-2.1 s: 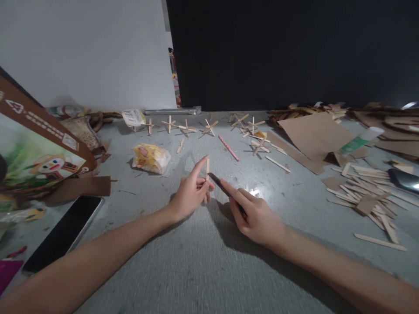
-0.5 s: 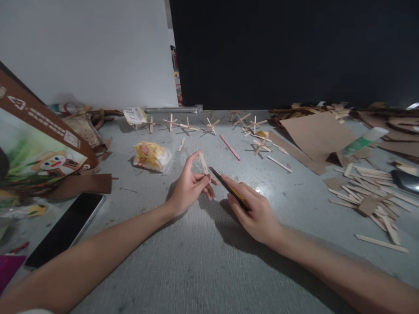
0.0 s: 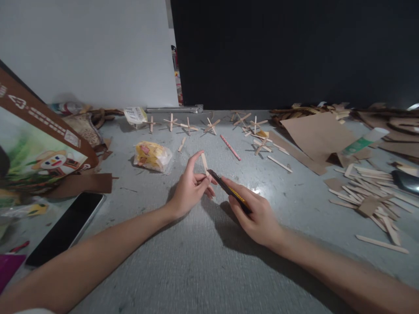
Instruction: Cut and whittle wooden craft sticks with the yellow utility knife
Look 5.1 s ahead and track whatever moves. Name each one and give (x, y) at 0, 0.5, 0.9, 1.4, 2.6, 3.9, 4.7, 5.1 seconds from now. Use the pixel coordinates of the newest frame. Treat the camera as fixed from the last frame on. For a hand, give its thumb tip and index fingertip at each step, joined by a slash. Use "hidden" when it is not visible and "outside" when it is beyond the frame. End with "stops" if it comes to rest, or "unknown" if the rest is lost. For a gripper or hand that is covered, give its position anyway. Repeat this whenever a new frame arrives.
yellow and black utility knife: (229, 190) (230, 191) (228, 189) (227, 188) (231, 186) (230, 186) (235, 179) (241, 180)
wooden craft stick: (206, 167) (207, 171) (209, 172) (209, 172) (204, 169) (217, 180) (212, 181) (203, 170)
left hand: (215, 176)/(202, 152) (213, 179)/(207, 154) (210, 182)/(211, 157) (211, 182)/(211, 158) (214, 176)/(201, 155) (226, 194)/(221, 166) (230, 188)/(223, 186) (216, 173)/(209, 175)
right hand: (231, 199)/(219, 179) (232, 198)/(220, 179) (232, 195)/(220, 179) (233, 196)/(219, 179) (232, 192)/(222, 174) (222, 188)/(223, 194) (224, 183)/(228, 196) (235, 188)/(236, 179)

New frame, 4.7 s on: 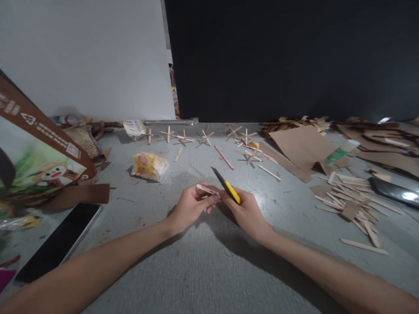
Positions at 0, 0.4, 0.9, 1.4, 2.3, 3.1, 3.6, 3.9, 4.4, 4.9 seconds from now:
yellow and black utility knife: (228, 188) (235, 189) (223, 195) (221, 195) (217, 198) (219, 198) (215, 193) (218, 196) (220, 206) (235, 179)
wooden craft stick: (207, 190) (199, 179) (202, 182) (205, 181) (204, 179) (201, 177) (205, 180) (204, 179) (202, 177) (207, 180)
left hand: (224, 196)/(218, 194) (211, 182)/(205, 184) (211, 187)/(207, 176) (203, 190)/(208, 174) (206, 187)/(206, 176) (210, 185)/(202, 170) (206, 188)/(207, 172) (209, 185)/(205, 171) (209, 184)/(203, 170) (210, 181)/(209, 188)
right hand: (219, 192)/(223, 204) (229, 196)/(230, 188) (227, 204)/(215, 188) (228, 206)/(217, 189) (220, 210)/(213, 191) (223, 207)/(214, 187) (226, 211)/(214, 188) (222, 204)/(211, 189) (219, 200)/(208, 191) (227, 185)/(228, 188)

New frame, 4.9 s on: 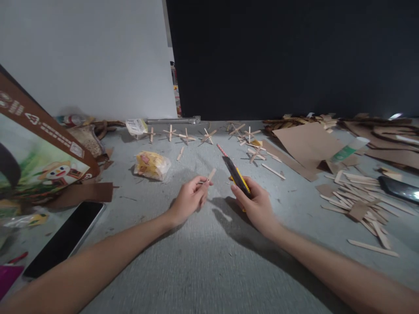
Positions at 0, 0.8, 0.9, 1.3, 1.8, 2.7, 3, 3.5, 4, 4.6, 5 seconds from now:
yellow and black utility knife: (238, 178) (241, 177) (241, 177) (239, 179) (222, 190) (225, 188) (230, 189) (224, 193) (224, 194) (223, 197) (224, 198)
wooden craft stick: (209, 179) (218, 188) (219, 187) (218, 187) (213, 194) (208, 184) (201, 176) (202, 180) stops
left hand: (212, 180)/(211, 187) (207, 177)/(203, 187) (210, 177)/(206, 189) (214, 182)/(207, 183) (218, 189)/(209, 182) (223, 191)/(213, 190) (215, 183)/(208, 178) (208, 191)/(205, 167) (207, 192)/(208, 169) stops
right hand: (229, 184)/(230, 186) (230, 183)/(236, 192) (230, 182)/(237, 192) (228, 185)/(236, 191) (215, 201)/(230, 209) (217, 195)/(222, 204) (227, 195)/(224, 180) (228, 200)/(214, 185) (229, 200)/(215, 185) (229, 204)/(214, 185) (228, 207)/(214, 188)

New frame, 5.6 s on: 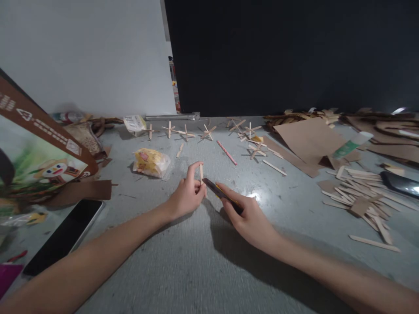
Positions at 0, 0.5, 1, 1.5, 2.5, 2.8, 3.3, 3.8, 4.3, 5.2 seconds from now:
yellow and black utility knife: (221, 194) (221, 196) (235, 183) (230, 197) (227, 194) (224, 195) (227, 192) (238, 180) (233, 184) (238, 182)
wooden craft stick: (202, 175) (200, 174) (208, 182) (216, 192) (217, 194) (216, 193) (217, 192) (214, 184) (215, 191) (217, 189)
left hand: (207, 187)/(204, 165) (208, 185)/(200, 162) (218, 194)/(208, 171) (224, 210)/(220, 182) (222, 212)/(218, 183) (221, 212)/(217, 183) (229, 205)/(222, 182) (226, 198)/(216, 171) (220, 188)/(216, 196) (230, 197)/(221, 191)
right hand: (223, 200)/(211, 185) (217, 196)/(208, 189) (221, 191)/(226, 191) (219, 198)/(219, 205) (219, 200)/(220, 202) (217, 200)/(218, 203) (217, 199)/(221, 203) (225, 186)/(229, 193) (222, 188)/(235, 200) (225, 186)/(235, 200)

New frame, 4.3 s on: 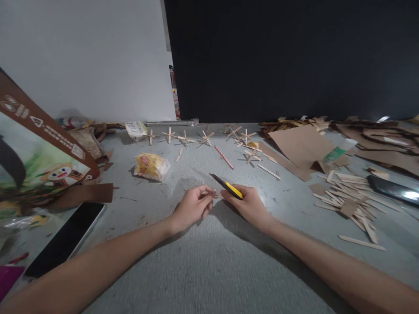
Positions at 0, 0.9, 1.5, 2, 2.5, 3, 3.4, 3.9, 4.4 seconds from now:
yellow and black utility knife: (230, 188) (234, 185) (232, 187) (230, 192) (224, 194) (222, 193) (228, 188) (229, 187) (223, 192)
wooden craft stick: (213, 194) (215, 192) (214, 191) (212, 196) (213, 194) (212, 194) (205, 188) (205, 178) (203, 177)
left hand: (217, 191)/(214, 199) (227, 199)/(219, 194) (225, 195)/(218, 202) (221, 205)/(222, 211) (222, 206)/(225, 212) (220, 207)/(225, 211) (217, 196)/(213, 202) (208, 185)/(203, 170) (206, 184)/(202, 165)
right hand: (219, 191)/(232, 202) (222, 189)/(232, 202) (219, 194)/(224, 199) (216, 200)/(219, 201) (214, 199)/(212, 199) (215, 197)/(214, 202) (218, 194)/(222, 200) (227, 194)/(228, 184) (227, 198)/(216, 183)

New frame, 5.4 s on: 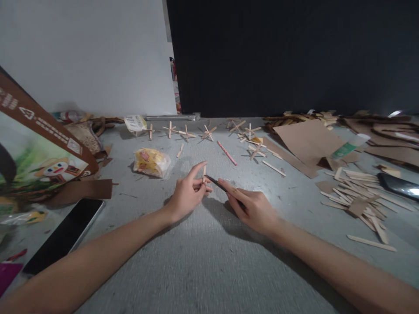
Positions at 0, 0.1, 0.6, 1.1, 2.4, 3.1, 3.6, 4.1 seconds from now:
yellow and black utility knife: (225, 190) (225, 190) (221, 190) (223, 192) (233, 187) (227, 189) (225, 190) (229, 186)
left hand: (209, 184)/(208, 164) (208, 183)/(208, 164) (209, 181)/(208, 164) (208, 181)/(207, 164) (219, 188)/(210, 167) (212, 176)/(202, 176) stops
right hand: (229, 197)/(216, 181) (229, 197)/(216, 181) (229, 200)/(215, 181) (227, 201)/(215, 182) (225, 189)/(224, 190) (226, 195)/(220, 186) (225, 195)/(218, 186) (224, 189)/(215, 187)

